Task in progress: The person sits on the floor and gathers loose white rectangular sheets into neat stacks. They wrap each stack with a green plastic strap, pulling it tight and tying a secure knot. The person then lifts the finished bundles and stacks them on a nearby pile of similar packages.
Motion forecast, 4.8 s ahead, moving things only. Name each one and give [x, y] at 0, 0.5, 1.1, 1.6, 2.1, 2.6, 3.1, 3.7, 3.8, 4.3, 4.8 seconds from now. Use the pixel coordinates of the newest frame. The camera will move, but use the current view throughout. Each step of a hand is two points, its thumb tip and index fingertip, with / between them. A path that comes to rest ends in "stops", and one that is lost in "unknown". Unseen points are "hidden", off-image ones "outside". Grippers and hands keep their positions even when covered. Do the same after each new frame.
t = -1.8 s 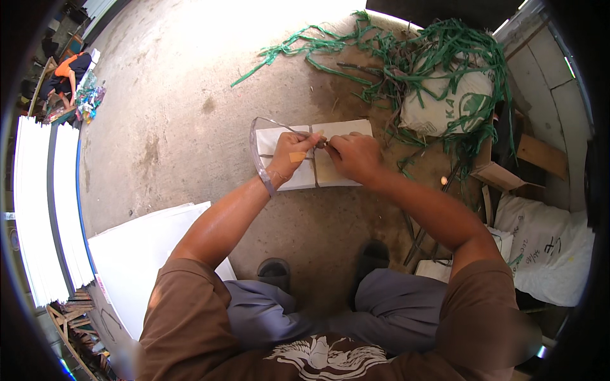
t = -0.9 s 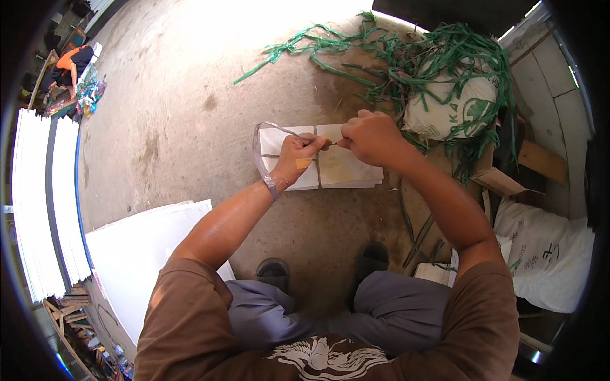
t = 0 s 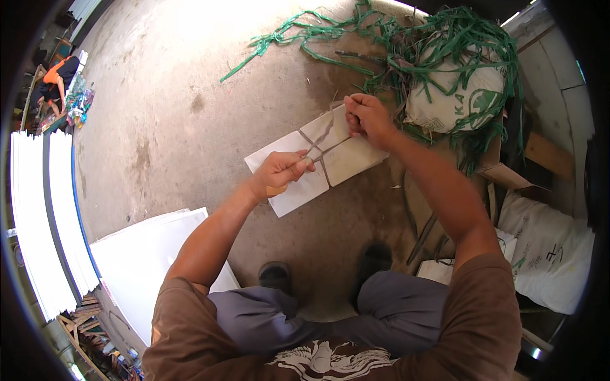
white sheet bundle tied with grey-brown strap: [318, 158] [312, 146] [304, 147] [303, 147] [297, 147] [296, 150] [298, 152] [297, 153] [300, 150] [310, 152] [323, 174]
left hand: [305, 160]/[308, 172] [301, 136]/[308, 149] [318, 128]/[304, 126] [312, 138]/[296, 132] [306, 134]/[293, 133] [306, 147]/[290, 143] [308, 148]/[297, 142] [304, 151]/[293, 149] [304, 150]/[295, 148] [312, 152]/[302, 152] [326, 170]/[318, 164]
right hand: [344, 96]/[351, 110] [323, 88]/[318, 107] [329, 140]/[320, 154] [329, 140]/[320, 155] [311, 149]/[309, 166] [315, 149]/[319, 158] [314, 158]/[319, 153] [316, 157]/[318, 148] [319, 151]/[319, 144] [327, 153]/[330, 148] [340, 173]/[340, 167]

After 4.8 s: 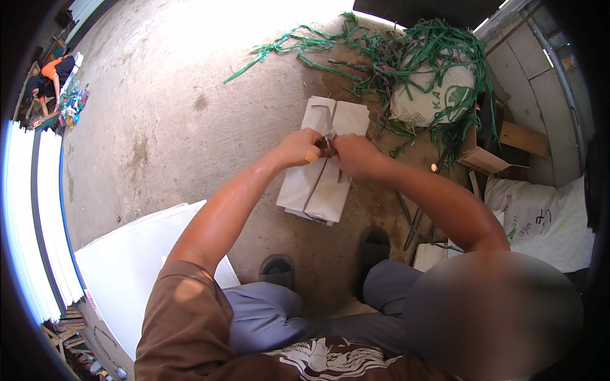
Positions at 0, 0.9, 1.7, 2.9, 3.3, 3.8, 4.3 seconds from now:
white sheet bundle tied with grey-brown strap: [324, 160] [346, 184] [344, 175] stops
left hand: [328, 155]/[319, 152] [342, 195]/[336, 187] [349, 161]/[341, 132] [341, 166]/[338, 163] [345, 168]/[345, 168] [341, 158]/[338, 167] [346, 159]/[342, 166]
right hand: [339, 157]/[339, 153] [344, 165]/[346, 171] [346, 163]/[344, 167] [353, 162]/[357, 163] [356, 162]/[360, 156] [353, 155]/[360, 153] [349, 171]/[355, 161]

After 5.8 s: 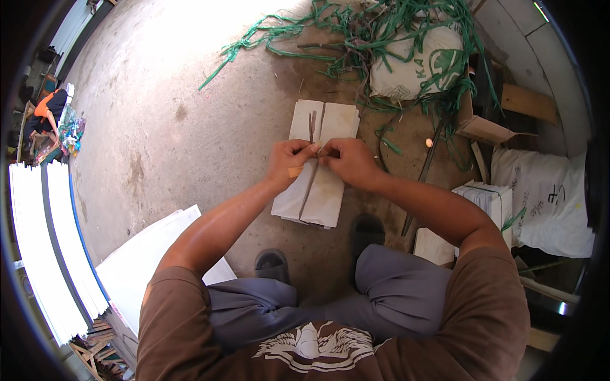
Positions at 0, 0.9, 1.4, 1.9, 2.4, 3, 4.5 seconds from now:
white sheet bundle tied with grey-brown strap: [316, 164] [321, 157] [321, 158] [323, 158] [324, 157] [326, 157] [329, 156]
left hand: [317, 146]/[316, 151] [318, 150]/[317, 152] [317, 151]/[316, 154] [318, 151]/[319, 155] [306, 155]/[302, 153] [314, 155]/[318, 163] [319, 170]/[322, 172]
right hand: [324, 160]/[327, 154] [319, 154]/[324, 146] [323, 155]/[323, 146] [329, 156]/[328, 150] [354, 153]/[355, 146] [333, 128]/[336, 135] [325, 116]/[331, 128]

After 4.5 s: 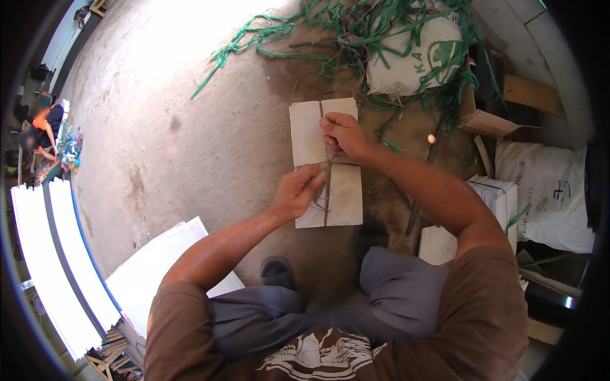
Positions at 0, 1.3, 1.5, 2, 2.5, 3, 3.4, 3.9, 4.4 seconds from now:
white sheet bundle tied with grey-brown strap: [327, 163] [292, 144] [289, 147] [295, 137] [294, 142] [296, 138] [289, 142] [298, 168] [356, 148]
left hand: [318, 178]/[320, 179] [257, 189]/[250, 163] [212, 164]/[226, 141] [245, 114]/[233, 88] [251, 122]/[238, 100] [227, 137]/[242, 118] [213, 124]/[266, 112] [253, 146]/[285, 154] [348, 132]/[328, 119]
right hand: [321, 121]/[327, 133] [316, 194]/[323, 133] [334, 187]/[333, 135] [254, 94]/[263, 19] [239, 125]/[244, 76] [338, 85]/[322, 59] [329, 68]/[302, 92] [307, 140]/[320, 132] [403, 138]/[401, 139]

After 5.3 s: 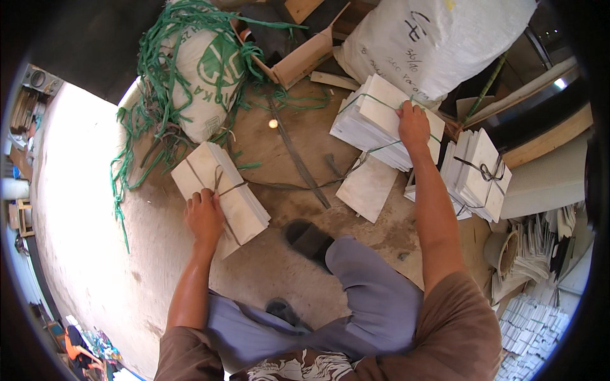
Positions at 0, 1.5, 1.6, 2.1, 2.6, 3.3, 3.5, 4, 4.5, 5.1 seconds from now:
white sheet bundle tied with grey-brown strap: [221, 197] [213, 223] [208, 234] [195, 268] [466, 307] hidden hidden hidden [537, 347] [546, 330]
white sheet bundle tied with green strap: [386, 124] [284, 115] [294, 102] [428, 110] hidden hidden hidden hidden hidden hidden
left hand: [216, 196]/[211, 195] [214, 224]/[205, 220] [211, 243]/[198, 238] [172, 269]/[177, 301] unknown
right hand: [396, 111]/[404, 109] [310, 82]/[319, 84] [314, 73]/[324, 76] [449, 102]/[449, 115] unknown

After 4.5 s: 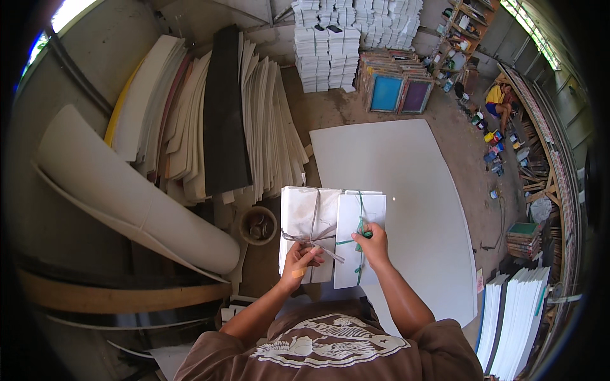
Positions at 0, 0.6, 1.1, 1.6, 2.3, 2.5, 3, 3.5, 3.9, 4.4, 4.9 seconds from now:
white sheet bundle tied with grey-brown strap: [310, 233] [300, 154] [288, 110] [287, 40] outside outside outside outside stops
white sheet bundle tied with green strap: [359, 237] [345, 150] [326, 99] [331, 34] outside outside outside outside outside outside outside
left hand: [314, 249]/[313, 243] [306, 151]/[304, 152] [289, 97]/[290, 102] [285, 32]/[286, 40] outside outside outside outside outside outside outside
right hand: [353, 234]/[361, 232] [340, 144]/[346, 144] [315, 95]/[327, 91] [324, 25]/[340, 25] outside outside outside outside outside outside outside

